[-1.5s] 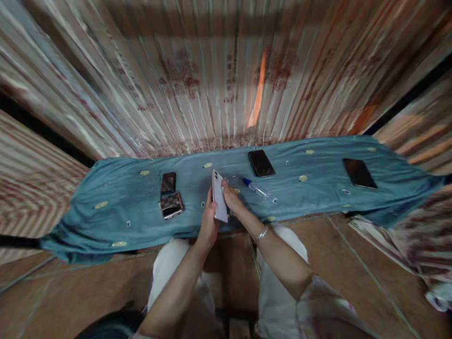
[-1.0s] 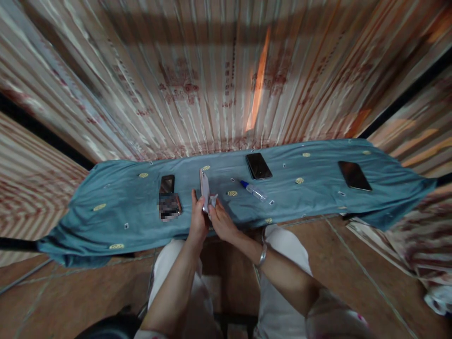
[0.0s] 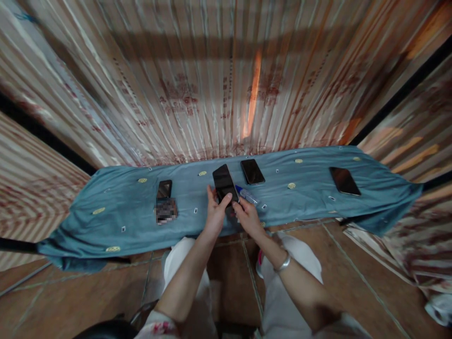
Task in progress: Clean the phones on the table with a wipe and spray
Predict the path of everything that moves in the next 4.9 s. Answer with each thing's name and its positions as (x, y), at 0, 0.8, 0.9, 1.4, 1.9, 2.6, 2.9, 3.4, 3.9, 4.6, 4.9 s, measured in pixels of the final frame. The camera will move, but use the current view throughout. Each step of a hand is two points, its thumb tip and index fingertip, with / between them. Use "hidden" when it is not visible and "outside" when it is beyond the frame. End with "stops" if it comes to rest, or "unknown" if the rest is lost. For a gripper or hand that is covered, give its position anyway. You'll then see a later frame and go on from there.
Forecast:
white-backed smartphone: (225, 185) (258, 176) (257, 175) (254, 173) stops
white wipe: (232, 210) (267, 202) (267, 201) (263, 197) (257, 198) (257, 197) (255, 188) (227, 200) (214, 204) (204, 209) (210, 209)
left hand: (230, 192)/(209, 184) (261, 192)/(255, 189) (260, 191)/(255, 189) (258, 186)/(253, 180) (255, 178)/(249, 174) (255, 178)/(248, 172) (240, 186)/(238, 183) (223, 195)/(227, 197) (211, 203)/(210, 202) (202, 203)/(201, 201) (205, 207)/(203, 205)
right hand: (232, 202)/(229, 205) (267, 189)/(269, 195) (266, 188)/(268, 195) (264, 186)/(265, 183) (262, 185)/(262, 179) (263, 183)/(270, 175) (254, 186)/(255, 176) (229, 198)/(220, 190) (215, 204)/(215, 204) (226, 190)/(225, 185) (241, 197)/(239, 190)

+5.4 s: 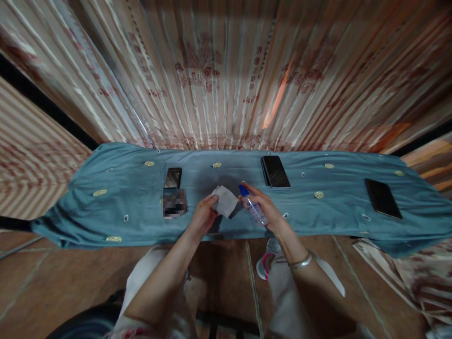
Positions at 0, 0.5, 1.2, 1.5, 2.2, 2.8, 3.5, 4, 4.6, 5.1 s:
white wipe: (225, 201) (219, 202) (220, 203) (220, 205) (218, 203) (221, 205) (221, 203) (222, 206) (229, 201) (232, 194)
clear spray bottle with blue top: (253, 204) (241, 211) (237, 210) (236, 211) (240, 213) (236, 211) (253, 202) (263, 200) stops
left hand: (221, 196)/(221, 194) (218, 200)/(218, 196) (217, 197)/(222, 196) (215, 196)/(224, 196) (212, 195)/(222, 197) (214, 195)/(224, 195) (212, 197)/(219, 195) (214, 201)/(221, 194) (210, 207)/(207, 200) (184, 205)/(164, 192)
right hand: (247, 198)/(241, 186) (235, 205)/(232, 185) (230, 209)/(225, 195) (229, 212)/(223, 199) (233, 204)/(224, 206) (231, 210)/(224, 197) (246, 203)/(248, 184) (233, 202)/(230, 198) (237, 190)/(230, 189) (240, 185)/(232, 183)

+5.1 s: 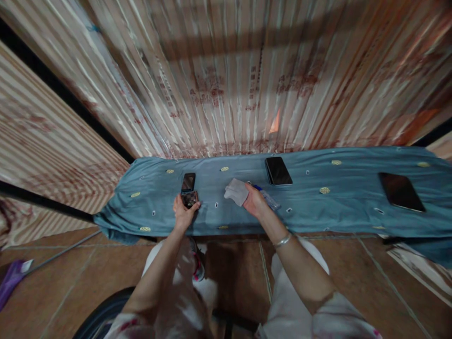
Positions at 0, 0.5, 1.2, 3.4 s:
white wipe: (237, 191) (237, 193) (240, 195) (219, 199)
checkered flip phone: (190, 200) (201, 199) (220, 199) (223, 197)
right hand: (244, 183)/(236, 182) (242, 184)/(234, 183) (236, 189)/(235, 187) (211, 224)/(215, 197)

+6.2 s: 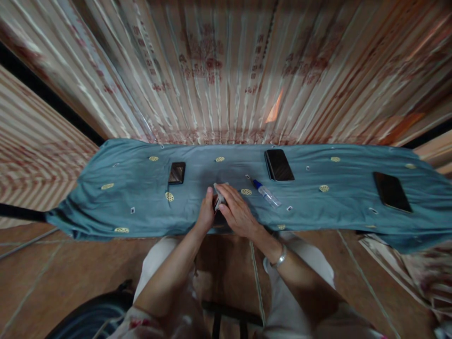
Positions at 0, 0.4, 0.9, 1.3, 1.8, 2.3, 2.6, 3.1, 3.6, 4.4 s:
white wipe: (220, 194) (221, 192) (223, 187) (215, 197) (219, 189) (217, 186) (220, 182) (221, 182) (220, 196) (219, 204)
checkered flip phone: (218, 201) (218, 200) (217, 202) (216, 193) (217, 201) (218, 200) (216, 198) (212, 190) (208, 188) (213, 191)
left hand: (211, 188)/(227, 194) (206, 183)/(228, 193) (203, 184)/(226, 188) (195, 182)/(219, 195) (203, 182)/(226, 187) (209, 186)/(225, 184) (205, 185)/(220, 186) (199, 182)/(214, 178) (190, 179)/(214, 176) (203, 183)/(218, 181)
right hand: (221, 205)/(214, 187) (222, 205)/(219, 183) (211, 217)/(209, 192) (205, 231)/(201, 208) (210, 221)/(208, 197) (217, 197)/(214, 181) (223, 189)/(217, 178) (222, 190)/(221, 174) (224, 202)/(219, 184) (220, 201)/(216, 192)

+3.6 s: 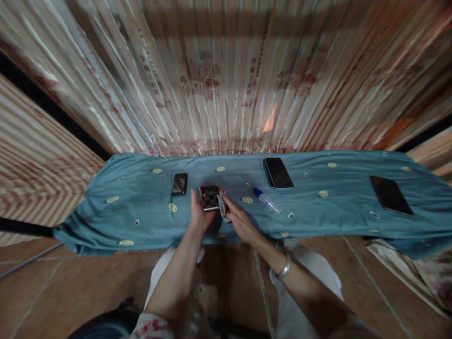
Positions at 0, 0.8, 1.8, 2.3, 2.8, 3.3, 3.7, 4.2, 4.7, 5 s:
checkered flip phone: (210, 198) (216, 201) (217, 200) (217, 199) (220, 200) (220, 203) stops
left hand: (193, 190)/(216, 186) (205, 194)/(219, 190) (209, 194)/(218, 189) (208, 194)/(218, 192) (213, 196)/(222, 196) (215, 199)/(222, 196) (212, 195)/(220, 194) (208, 195)/(216, 193) (215, 198)/(222, 195) (210, 197)/(217, 193)

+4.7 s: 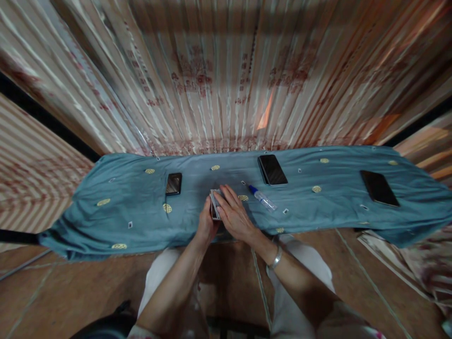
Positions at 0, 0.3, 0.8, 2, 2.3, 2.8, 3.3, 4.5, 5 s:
white wipe: (215, 202) (218, 202) (217, 204) (215, 203) (220, 198) (236, 193) (236, 192) (237, 196) (222, 204)
checkered flip phone: (216, 206) (214, 204) (209, 202) (220, 215) (226, 215) (228, 203) (226, 201) (225, 199) (216, 199)
left hand: (210, 197)/(217, 194) (205, 196)/(212, 192) (198, 194)/(207, 191) (218, 200)/(224, 199) (220, 200)/(225, 198) (207, 195)/(224, 197) (226, 205)/(222, 198) (221, 201)/(214, 195) (214, 195)/(218, 194)
right hand: (219, 208)/(213, 193) (220, 207)/(216, 192) (220, 209)/(215, 194) (217, 210)/(211, 196) (225, 200)/(216, 196) (234, 190)/(230, 190) (237, 188)/(230, 189) (230, 196)/(227, 190) (218, 209)/(216, 191)

